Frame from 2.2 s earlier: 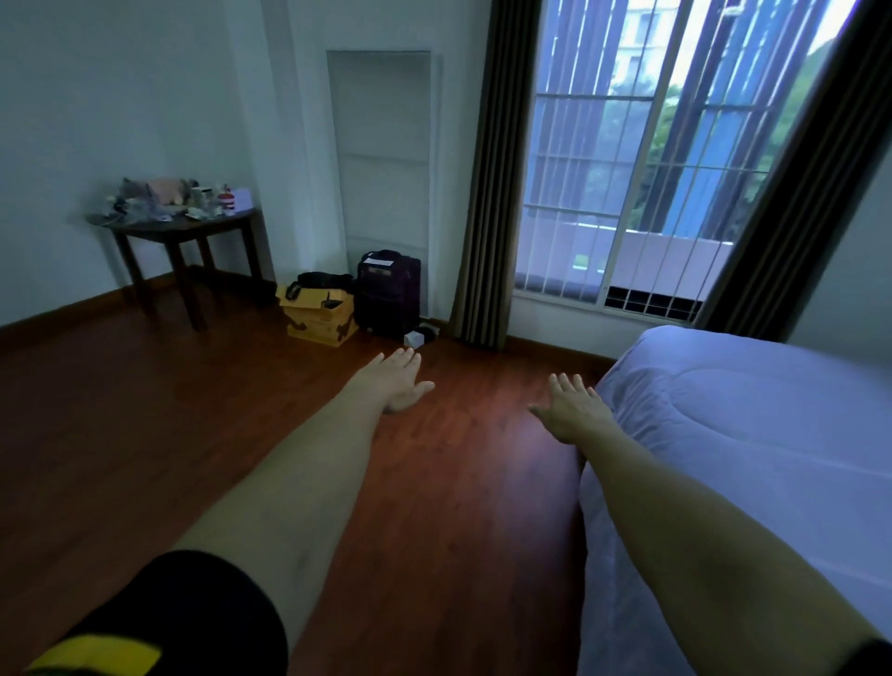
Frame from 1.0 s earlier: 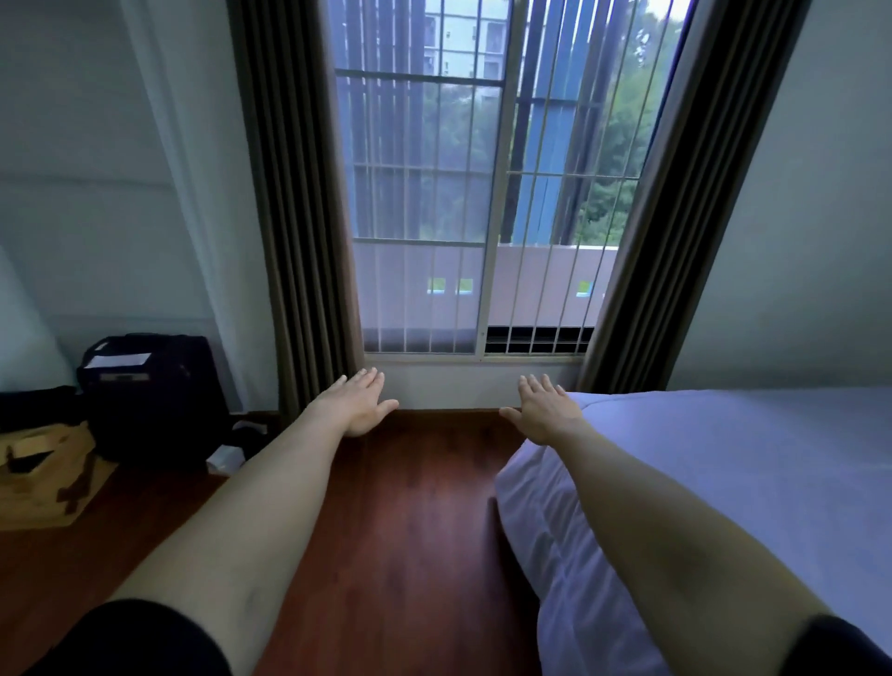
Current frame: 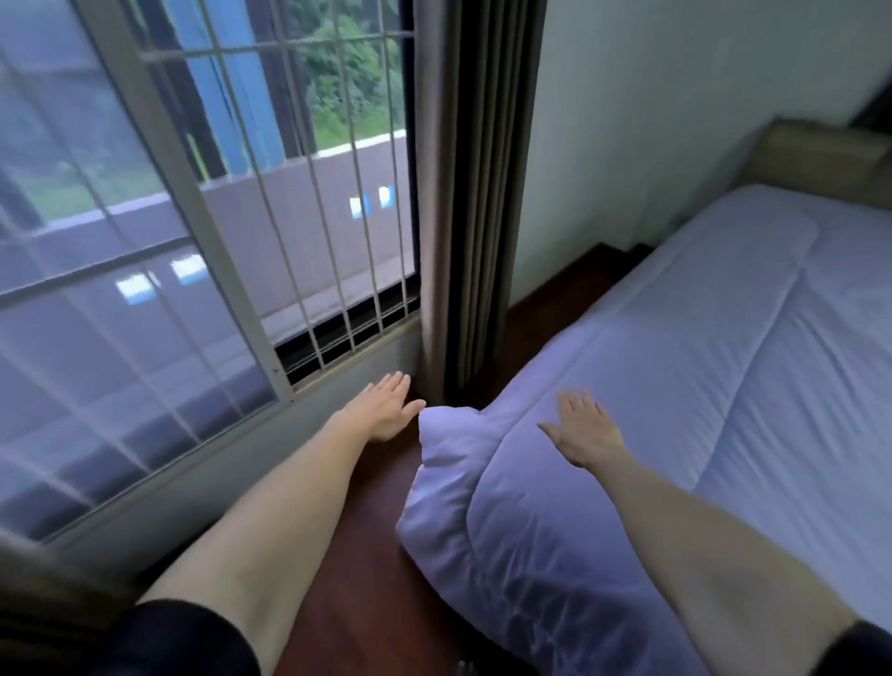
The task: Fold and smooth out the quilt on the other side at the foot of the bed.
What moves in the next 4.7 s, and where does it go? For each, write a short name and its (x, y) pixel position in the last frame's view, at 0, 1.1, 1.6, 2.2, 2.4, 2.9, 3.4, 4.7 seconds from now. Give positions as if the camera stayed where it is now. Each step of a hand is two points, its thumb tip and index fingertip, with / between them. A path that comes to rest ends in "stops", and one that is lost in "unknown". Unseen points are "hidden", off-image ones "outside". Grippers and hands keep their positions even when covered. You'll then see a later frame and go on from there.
lavender quilt: (753, 390) (711, 431) (692, 437) (691, 456) (722, 482) stops
left hand: (422, 401)/(407, 373) (454, 406)/(435, 421) (441, 393)/(432, 406) (439, 390)/(429, 378) (521, 414)/(528, 391) (547, 444)/(560, 419) (550, 444)/(561, 414) (509, 151)/(515, 134)
right hand: (544, 418)/(564, 390) (536, 426)/(571, 423) (536, 427)/(572, 423) (534, 436)/(572, 432) (558, 449)/(596, 450) (633, 512)/(680, 532) (643, 509)/(687, 520) (564, 166)/(601, 155)

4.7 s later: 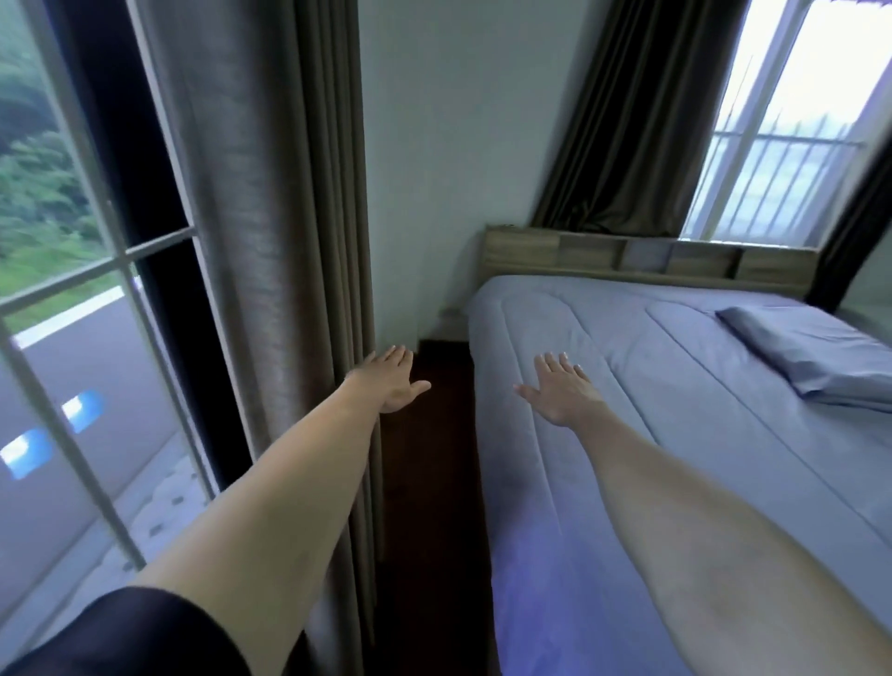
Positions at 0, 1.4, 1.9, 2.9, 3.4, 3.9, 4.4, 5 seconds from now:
lavender quilt: (725, 432) (725, 432) (725, 432) (725, 432) (554, 258) (553, 265) (652, 540) (652, 540)
left hand: (427, 380)/(408, 346) (454, 225)/(447, 217) (470, 227)/(467, 221) (507, 270)/(512, 270) (512, 262)/(525, 260) (509, 263)/(519, 263) (498, 285)/(505, 284) (497, 289)/(517, 285)
right hand: (518, 382)/(541, 351) (504, 237)/(519, 229) (507, 235)/(520, 230) (515, 263)/(533, 280) (519, 281)/(534, 284) (520, 283)/(535, 286) (501, 287)/(519, 291) (508, 293)/(526, 297)

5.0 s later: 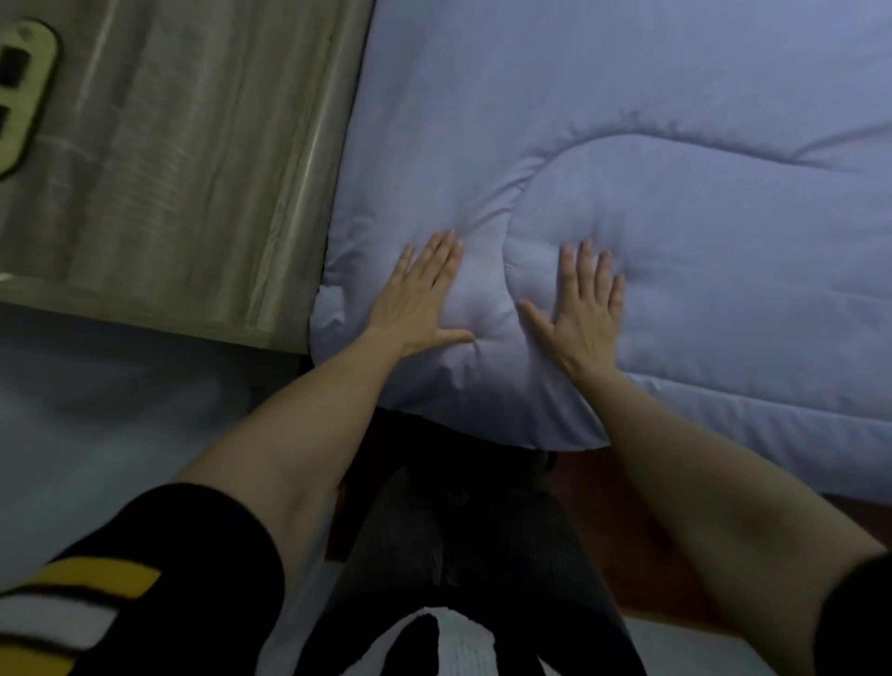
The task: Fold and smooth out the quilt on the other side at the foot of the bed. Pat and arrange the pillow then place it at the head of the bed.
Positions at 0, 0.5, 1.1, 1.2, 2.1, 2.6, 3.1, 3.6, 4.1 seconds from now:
lavender quilt: (655, 195) (655, 195) (655, 195) (874, 262) outside outside stops
left hand: (473, 335)/(454, 245) (592, 320)/(580, 247) (748, 346)/(766, 296) (798, 348)/(818, 299) (875, 370)/outside unknown
right hand: (522, 305)/(568, 254) (631, 342)/(676, 298) (830, 422)/(871, 439) (875, 446)/(856, 477) outside unknown

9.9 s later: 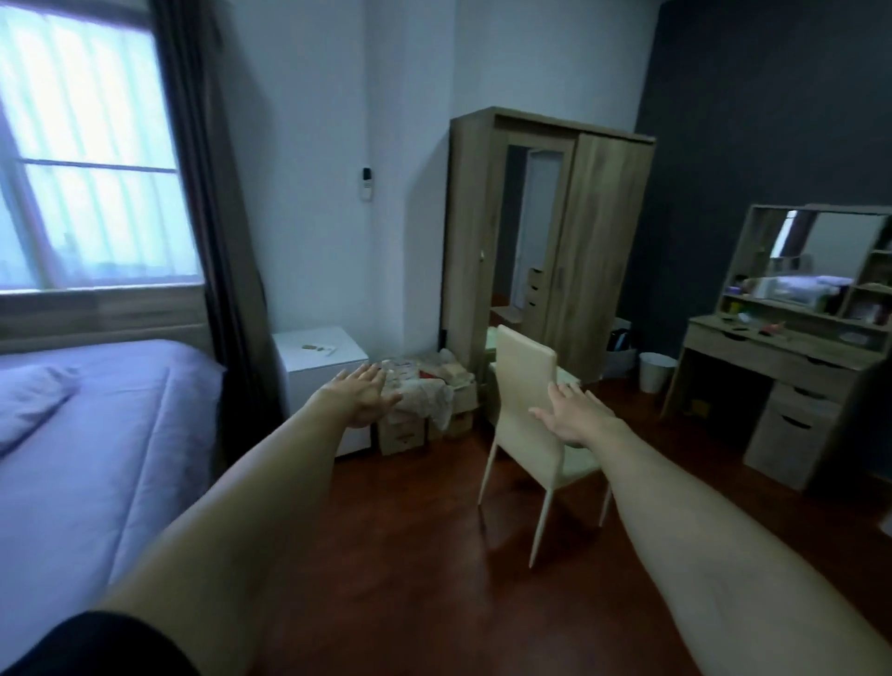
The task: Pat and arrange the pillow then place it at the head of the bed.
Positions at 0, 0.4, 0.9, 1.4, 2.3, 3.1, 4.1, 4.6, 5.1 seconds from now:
lavender pillow: (25, 400) (25, 400) (25, 400) (25, 400) (25, 400) outside (54, 381) (42, 394) (31, 410)
left hand: (390, 384)/(371, 360) (315, 326)/(298, 312) (234, 309)/(213, 300) (165, 303)/(138, 300) (8, 380)/outside outside (72, 400)/(71, 408) (32, 421)/outside outside
right hand: (525, 403)/(548, 376) (412, 331)/(428, 315) (321, 306)/(332, 294) (236, 296)/(239, 285) (65, 349)/(48, 338) (18, 405)/outside (101, 374)/(80, 378) (42, 402)/(14, 405) outside

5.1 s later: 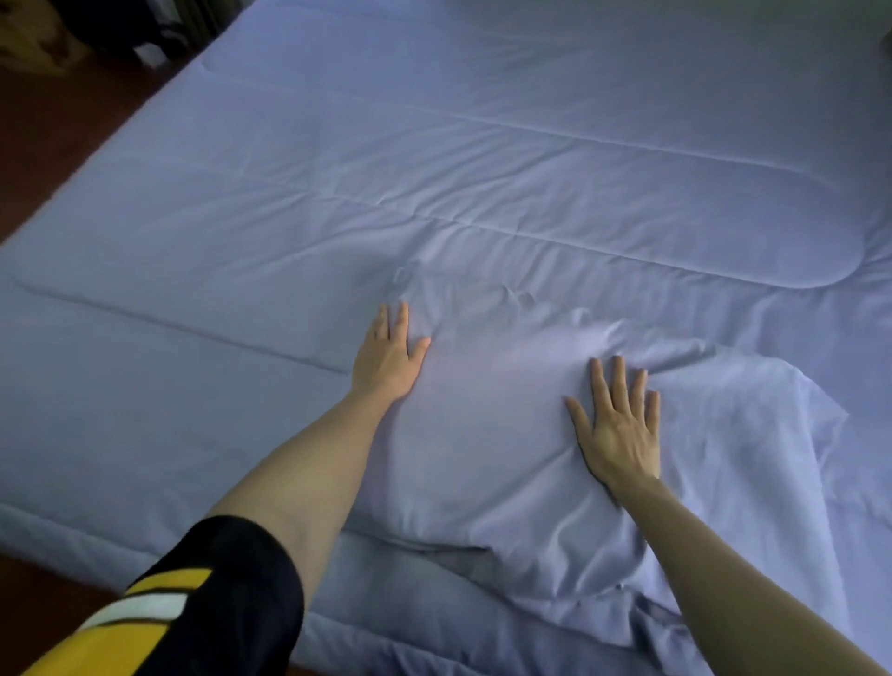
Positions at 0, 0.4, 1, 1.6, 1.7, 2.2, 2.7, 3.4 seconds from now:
lavender pillow: (578, 453) (583, 443) (592, 438) (572, 457) stops
left hand: (424, 338)/(398, 304) (380, 280)/(373, 292) (436, 352)/(423, 312) (484, 462)/(457, 392) (476, 469)/(447, 393) (634, 504)/(630, 445) (603, 378)/(590, 334) (617, 303)/(606, 255)
right hand: (573, 398)/(600, 361) (495, 379)/(513, 336) (523, 383)/(543, 344) (533, 449)/(561, 407) (569, 459)/(601, 420) (698, 521)/(729, 487) (667, 405)/(688, 369) (727, 325)/(770, 290)

